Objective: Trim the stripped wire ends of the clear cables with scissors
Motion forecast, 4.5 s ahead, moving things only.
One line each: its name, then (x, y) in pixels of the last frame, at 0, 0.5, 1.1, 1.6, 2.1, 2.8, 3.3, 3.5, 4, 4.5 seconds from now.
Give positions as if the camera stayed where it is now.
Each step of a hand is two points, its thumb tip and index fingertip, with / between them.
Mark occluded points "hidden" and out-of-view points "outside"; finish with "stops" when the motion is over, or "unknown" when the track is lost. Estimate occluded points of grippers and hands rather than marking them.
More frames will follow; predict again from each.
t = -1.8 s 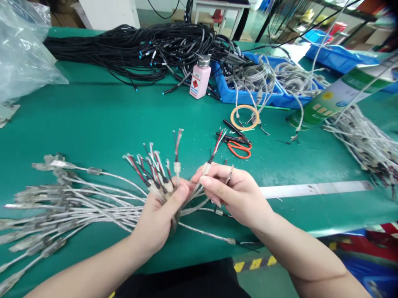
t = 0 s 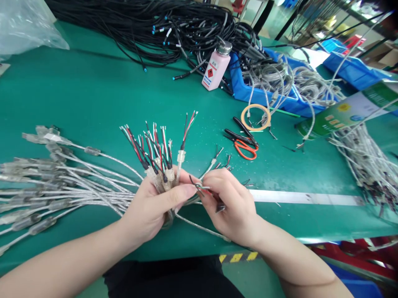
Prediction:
bundle of clear cables: (119, 198) (117, 198) (124, 201) (133, 199) (130, 196) (126, 198) (127, 196) (129, 196) (129, 197) (130, 193)
slim metal trimming tool: (218, 203) (217, 206) (251, 176) (242, 179) (233, 183) (226, 186) (234, 179) (240, 192) (224, 212) (225, 181)
left hand: (196, 185)/(198, 186) (193, 178)/(196, 188) (205, 191)/(205, 184) (204, 187)/(197, 186) (199, 179)/(197, 182) (202, 180)/(199, 179) (205, 179)/(200, 185) (203, 178)/(202, 186) (203, 180)/(194, 197) (200, 175)/(196, 190)
right hand: (204, 190)/(199, 195) (203, 190)/(197, 195) (222, 169)/(211, 166) (210, 181)/(214, 189) (201, 189)/(210, 197) (199, 192)/(198, 209) (201, 183)/(205, 185) (210, 181)/(203, 181) (207, 186)/(200, 185) (207, 181)/(201, 169)

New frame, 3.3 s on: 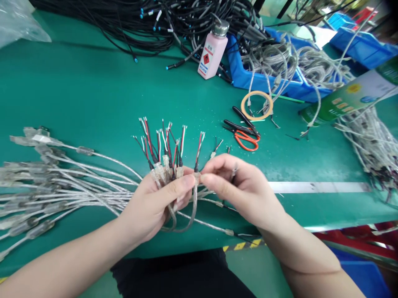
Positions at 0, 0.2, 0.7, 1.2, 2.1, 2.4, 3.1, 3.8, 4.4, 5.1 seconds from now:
bundle of clear cables: (117, 199) (119, 198) (120, 198) (121, 195) (122, 196) (128, 203) (116, 196) (117, 195) (117, 194) (117, 199)
slim metal trimming tool: (234, 173) (240, 187) (224, 209) (224, 176) (221, 172) (217, 173) (208, 175) (207, 176) (227, 181) (240, 165)
left hand: (202, 175)/(197, 181) (200, 174)/(199, 183) (201, 175)/(192, 194) (198, 171)/(194, 187) (198, 173)/(194, 187) (222, 204)/(210, 194) (198, 169)/(197, 173) (197, 172)/(195, 176) (197, 170)/(196, 170) (198, 186)/(206, 183)
right hand: (199, 179)/(204, 181) (208, 177)/(201, 177) (206, 182)/(198, 181) (206, 177)/(199, 165) (208, 156)/(198, 154) (206, 160)/(195, 152) (212, 179)/(202, 157) (208, 178)/(199, 160) (212, 174)/(205, 158) (231, 165)/(219, 152)

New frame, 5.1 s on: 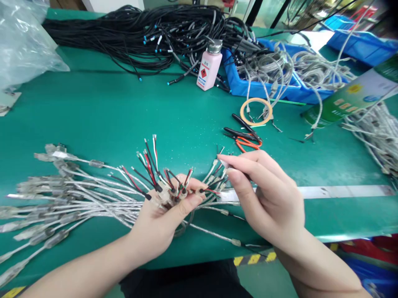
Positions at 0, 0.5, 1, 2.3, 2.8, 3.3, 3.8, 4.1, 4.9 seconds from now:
bundle of clear cables: (124, 209) (124, 212) (125, 213) (103, 218) (114, 204) (109, 206) (102, 218) (95, 218) (111, 213)
slim metal trimming tool: (239, 172) (224, 182) (231, 185) (233, 165) (233, 165) (233, 165) (228, 160) (228, 156) (219, 163)
left hand: (199, 194)/(207, 191) (202, 198)/(208, 196) (199, 200)/(205, 195) (189, 172)/(185, 159) (188, 166)/(187, 158) (188, 168)/(186, 164) (194, 172)/(185, 163) (193, 175)/(180, 165) (205, 189)/(194, 183)
right hand: (230, 173)/(216, 161) (214, 190)/(202, 189) (209, 202)/(203, 190) unknown

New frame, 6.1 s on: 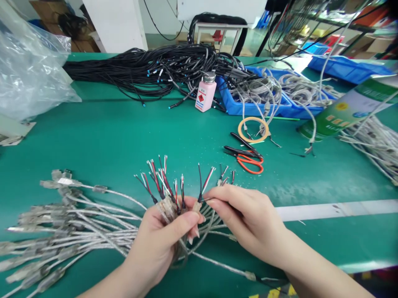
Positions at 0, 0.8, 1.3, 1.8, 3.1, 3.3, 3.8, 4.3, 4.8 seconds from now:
slim metal trimming tool: (224, 204) (229, 210) (230, 213) (228, 215) (224, 216) (224, 216) (225, 216) (232, 220) (234, 221)
right hand: (211, 204)/(205, 205) (210, 211)/(209, 222) (211, 208)/(199, 199) (212, 210)/(198, 199) (211, 210)/(199, 197) (210, 211)/(199, 196) (210, 211)/(198, 194) (212, 211)/(199, 195) (211, 213)/(199, 202)

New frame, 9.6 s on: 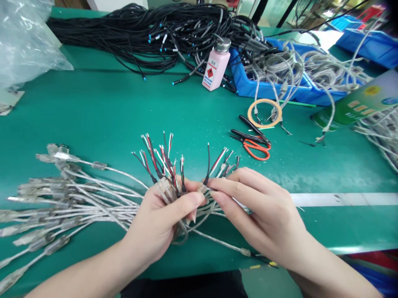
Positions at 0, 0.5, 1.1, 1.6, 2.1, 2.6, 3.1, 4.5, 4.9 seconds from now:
bundle of clear cables: (122, 211) (122, 211) (122, 211) (122, 211) (121, 211) (122, 212) (128, 215) (134, 214) (137, 215)
slim metal trimming tool: (235, 201) (235, 202) (234, 202) (232, 203) (233, 202) (224, 178) (226, 177) (228, 178) (232, 174)
left hand: (205, 192)/(200, 193) (206, 194)/(200, 194) (206, 194)/(200, 193) (206, 193)/(198, 196) (204, 192)/(199, 195) (207, 194)/(199, 195) (212, 198)/(208, 200) (212, 195)/(211, 216) (214, 196)/(211, 203)
right hand: (217, 196)/(204, 188) (218, 195)/(204, 189) (217, 194)/(204, 185) (216, 195)/(204, 180) (217, 193)/(207, 177) (216, 186)/(210, 186) (212, 184)/(211, 198) (211, 183)/(219, 204) (213, 181)/(223, 200)

